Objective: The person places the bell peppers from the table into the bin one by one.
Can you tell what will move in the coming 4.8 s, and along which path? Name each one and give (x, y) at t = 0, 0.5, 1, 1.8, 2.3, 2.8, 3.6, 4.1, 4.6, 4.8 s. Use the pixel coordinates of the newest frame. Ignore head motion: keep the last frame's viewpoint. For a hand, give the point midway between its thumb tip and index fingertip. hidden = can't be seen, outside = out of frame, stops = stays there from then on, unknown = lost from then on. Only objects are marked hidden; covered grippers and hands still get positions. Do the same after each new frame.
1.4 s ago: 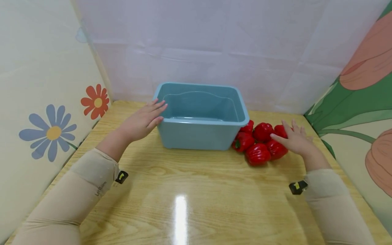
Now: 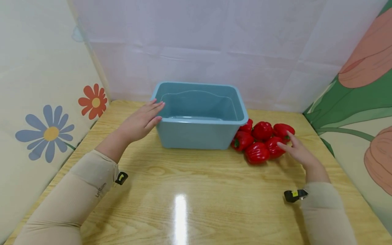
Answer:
red bell pepper: (276, 147) (276, 147) (275, 146) (276, 145) (277, 145) (279, 142) (280, 131) (278, 121) (270, 111) (267, 109)
right hand: (276, 136) (270, 140) (267, 144) (267, 145) (269, 144) (272, 140) (274, 129) (271, 121) (266, 110) (262, 108)

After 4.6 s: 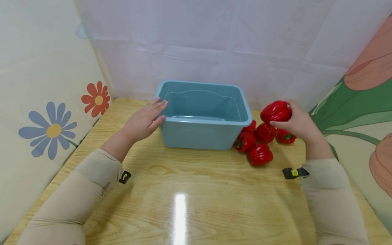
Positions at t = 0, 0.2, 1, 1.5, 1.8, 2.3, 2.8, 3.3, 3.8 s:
red bell pepper: (276, 113) (273, 111) (259, 103) (247, 103) (242, 103) (242, 103) (239, 106) (206, 115) (206, 115)
right hand: (270, 111) (266, 109) (252, 103) (241, 102) (235, 102) (235, 102) stops

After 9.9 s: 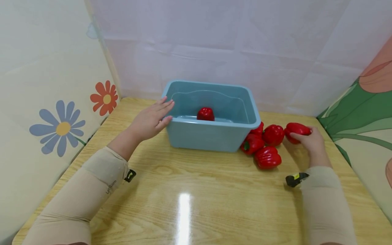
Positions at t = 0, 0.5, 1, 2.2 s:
red bell pepper: hidden hidden (297, 122) (280, 106)

